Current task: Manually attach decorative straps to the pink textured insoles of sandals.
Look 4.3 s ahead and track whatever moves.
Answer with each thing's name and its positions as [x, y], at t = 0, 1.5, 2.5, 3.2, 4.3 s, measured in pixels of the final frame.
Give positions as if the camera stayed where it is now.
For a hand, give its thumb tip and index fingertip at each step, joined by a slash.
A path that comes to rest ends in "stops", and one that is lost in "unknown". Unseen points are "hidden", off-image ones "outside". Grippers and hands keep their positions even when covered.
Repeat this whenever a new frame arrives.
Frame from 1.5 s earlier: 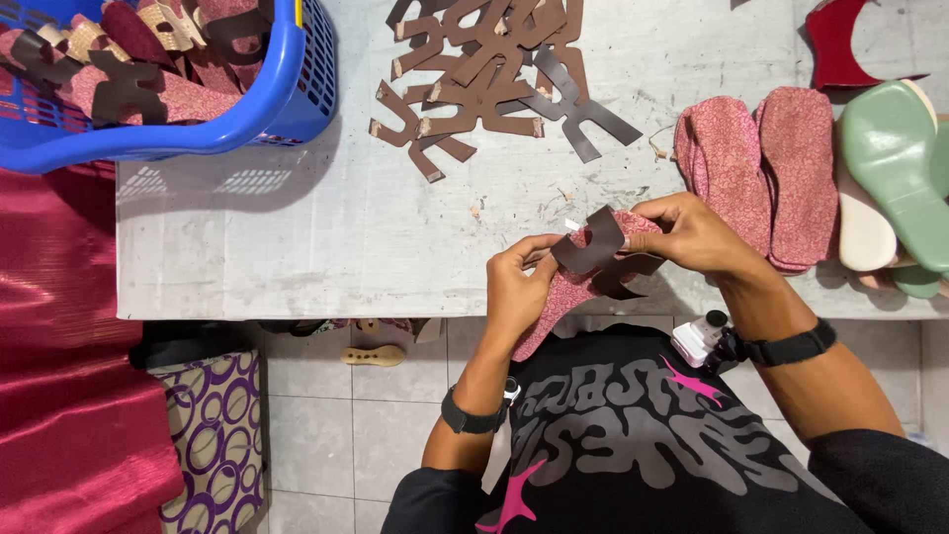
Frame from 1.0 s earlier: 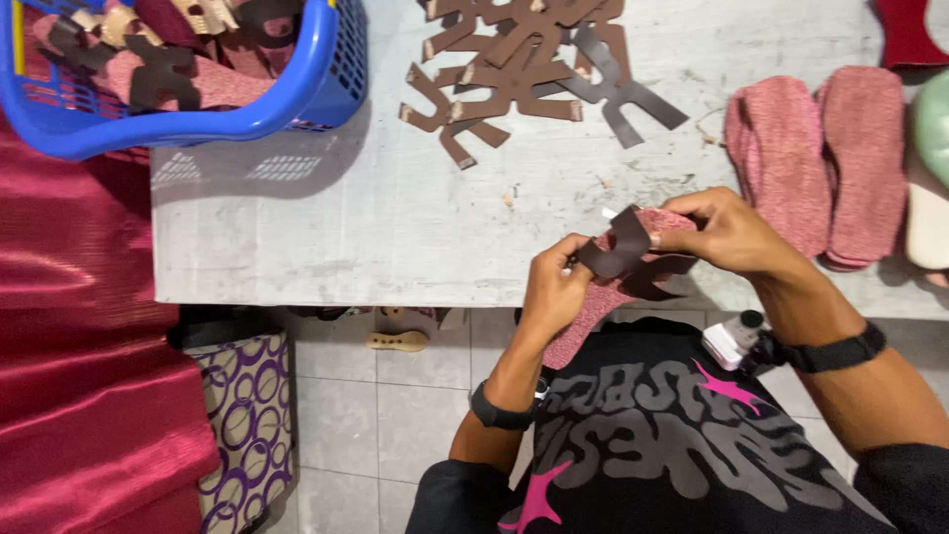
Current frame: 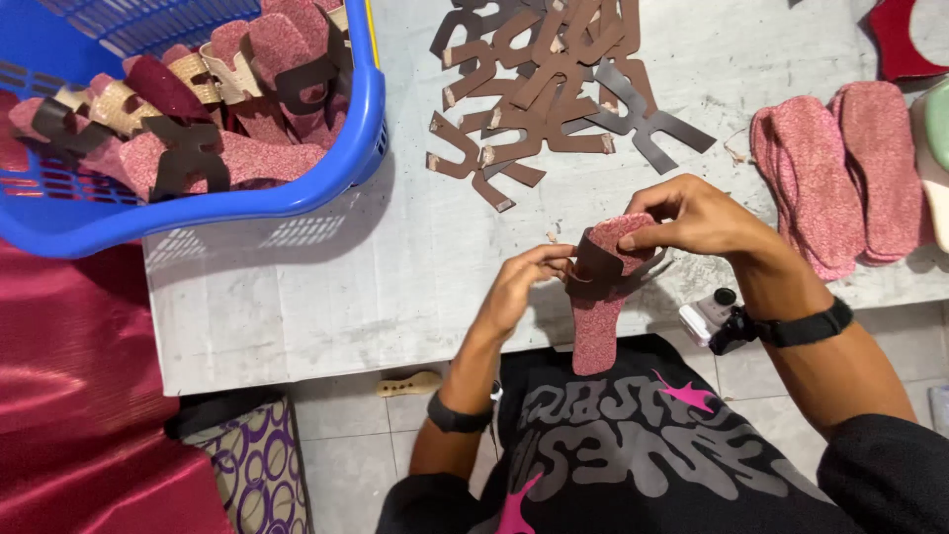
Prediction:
pink insole with dark brown strap: [602, 285] [556, 276] [563, 285] [599, 311] [673, 348]
left hand: [547, 269]/[574, 252] [525, 211]/[537, 215] [515, 232]/[534, 231] [554, 269]/[571, 261] [636, 308]/[642, 308]
right hand: [628, 242]/[627, 240] [574, 269]/[585, 235] [572, 256]/[566, 239] [599, 284]/[593, 284] [668, 318]/[662, 313]

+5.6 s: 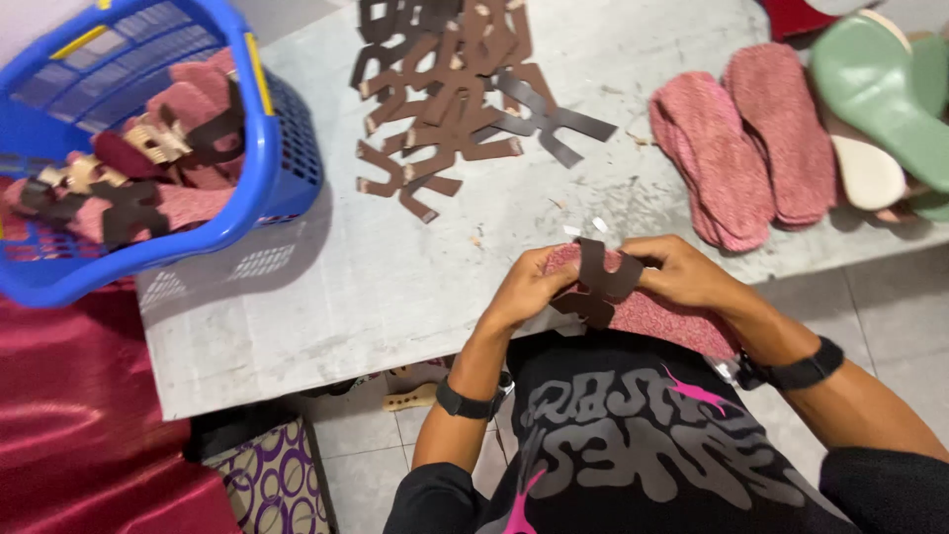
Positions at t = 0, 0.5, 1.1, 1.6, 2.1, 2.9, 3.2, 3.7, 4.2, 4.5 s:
pink insole with dark brown strap: [629, 301] [561, 291] [416, 280] [354, 269] [342, 257] [351, 257] [338, 259] [335, 266] [335, 278] [333, 269]
left hand: [579, 264]/[593, 258] [510, 268]/[523, 258] [363, 265]/[377, 254] [305, 263]/[319, 250] [296, 248]/[312, 237] [305, 252]/[318, 234] [295, 260]/[303, 238] [286, 262]/[296, 241] [300, 284]/[311, 276] [298, 279]/[306, 267]
right hand: [617, 273]/[613, 276] [553, 265]/[558, 277] [406, 254]/[413, 261] [338, 255]/[352, 253] [332, 238]/[331, 236] [347, 243]/[344, 242] [339, 243]/[339, 245] [335, 252]/[336, 252] [328, 264]/[338, 266] [329, 261]/[335, 262]

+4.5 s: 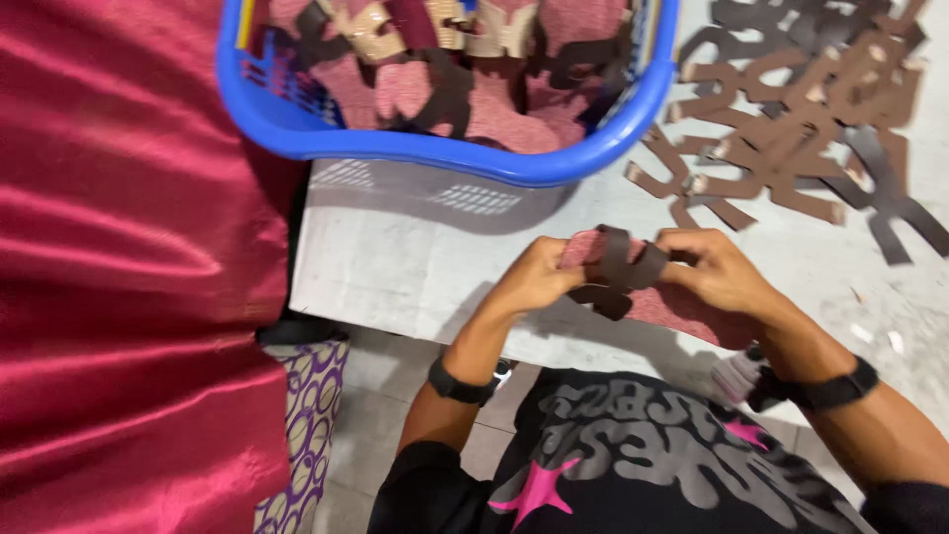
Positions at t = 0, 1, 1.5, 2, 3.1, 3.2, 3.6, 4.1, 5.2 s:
pink insole with dark brown strap: [649, 288] [414, 156] [339, 41] [303, 7] [351, 52] [351, 51] [351, 46] [338, 48] hidden
left hand: [595, 275]/[608, 265] [341, 125]/[356, 106] outside outside [310, 0]/[297, 10] outside/[295, 4] outside [279, 6]/outside [703, 274]/[702, 273]
right hand: [647, 276]/[649, 278] [411, 75]/[390, 52] unknown

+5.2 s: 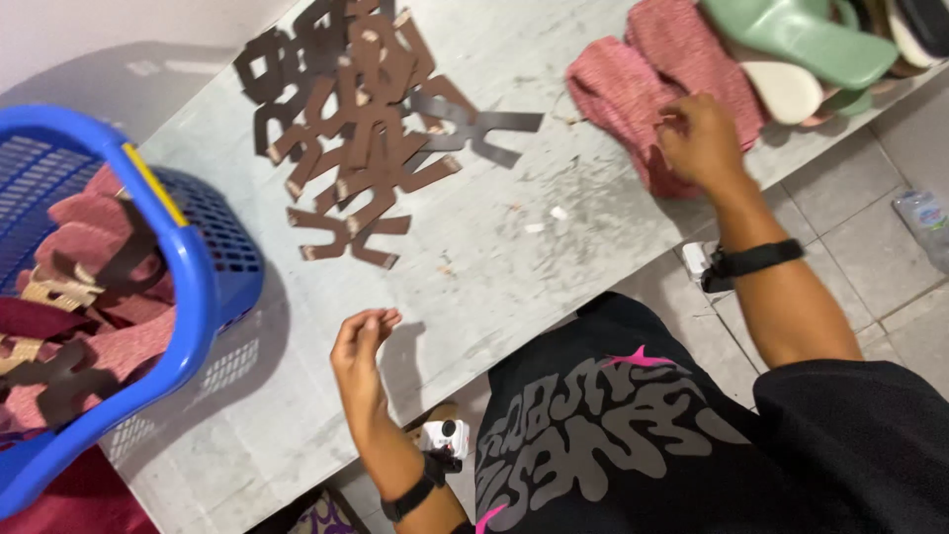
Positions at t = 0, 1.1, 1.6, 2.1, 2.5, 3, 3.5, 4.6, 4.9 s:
pink textured insole: [635, 107] [533, 261] [422, 261] [376, 271] [332, 267] [323, 272] [328, 273] [350, 286] [367, 270]
dark brown H-shaped strap: hidden hidden hidden hidden hidden [322, 66] [327, 66] [348, 130] [422, 104]
left hand: [368, 318]/[376, 312] [471, 239]/[484, 240] [426, 277]/[441, 254] [341, 252]/[353, 230] [301, 251]/[316, 228] [295, 258]/[313, 240] [302, 257]/[317, 239] [319, 262]/[340, 236] [337, 256]/[350, 226]
right hand: [659, 130]/[659, 117] [592, 258]/[564, 241] [439, 203]/[427, 181] [367, 188]/[376, 195] [321, 77]/[330, 76] [327, 79]/[305, 44] [323, 71]/[326, 61] [330, 129]/[322, 124] [436, 94]/[445, 93]

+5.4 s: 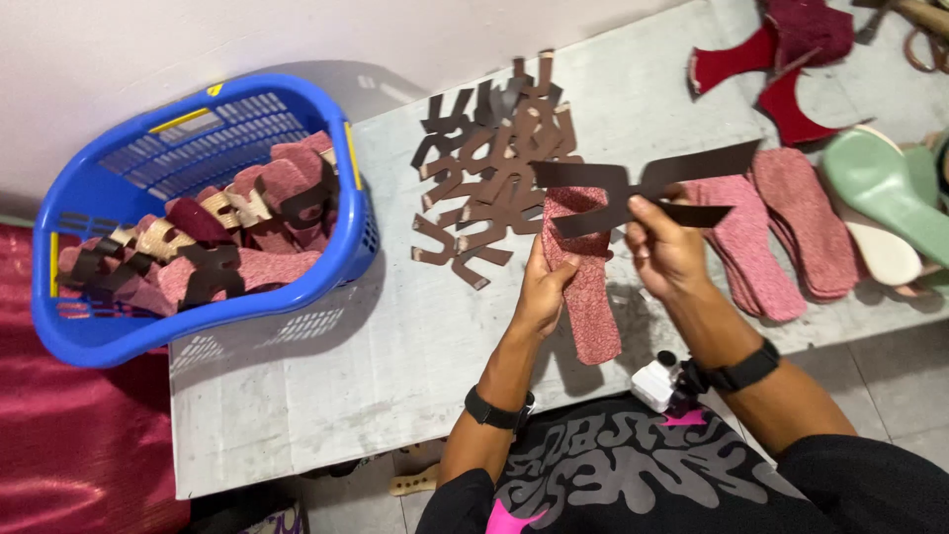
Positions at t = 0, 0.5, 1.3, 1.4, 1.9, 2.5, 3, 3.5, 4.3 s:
pink textured insole: [583, 273] [663, 290] [739, 314] [732, 307] [730, 301] [725, 287] stops
dark brown H-shaped strap: [635, 193] [682, 224] [778, 257] [771, 253] [753, 251] [733, 245] [736, 245] [726, 252] [737, 249]
left hand: [576, 256]/[569, 223] [630, 249]/[653, 242] [721, 298]/[709, 253] [720, 299]/[707, 255] [720, 288]/[713, 269] [709, 285]/[675, 251] [695, 278]/[681, 246] [696, 269]/[691, 256] [698, 263]/[696, 253]
right hand: [638, 204]/[657, 195] [738, 229]/[734, 225] [773, 262]/[799, 233] [765, 264]/[782, 249] [752, 251]/[768, 252] [733, 244]/[746, 249] [729, 248]/[740, 249] [728, 256]/[744, 254] [747, 253]/[759, 250]

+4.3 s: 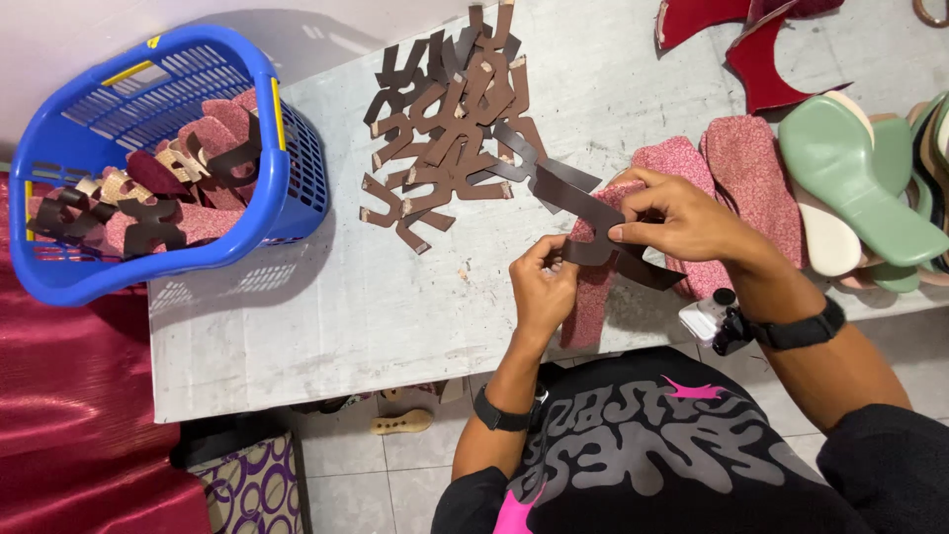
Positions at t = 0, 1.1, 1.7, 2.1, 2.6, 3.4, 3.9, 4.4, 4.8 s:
pink textured insole: [593, 270] [600, 291] [592, 310] [586, 319] [580, 324] [561, 301] [569, 261] [567, 268] [566, 279]
dark brown H-shaped strap: [611, 237] [616, 251] [601, 270] [592, 276] [580, 286] [554, 291] [567, 285] [571, 287] [568, 296]
left hand: [575, 250]/[573, 240] [579, 288]/[568, 262] [571, 258]/[555, 229] [566, 267]/[562, 242] [554, 276]/[551, 253] [530, 258]/[526, 261] [550, 260]/[544, 248] [535, 277]/[544, 264] [528, 290]/[543, 275]
right hand: [615, 242]/[632, 239] [614, 250]/[637, 250] [597, 268]/[625, 263] [589, 274]/[621, 273] [573, 286]/[596, 285] [617, 228]/[624, 227] [602, 241]/[608, 227] [603, 252]/[588, 232] [600, 266]/[577, 244]

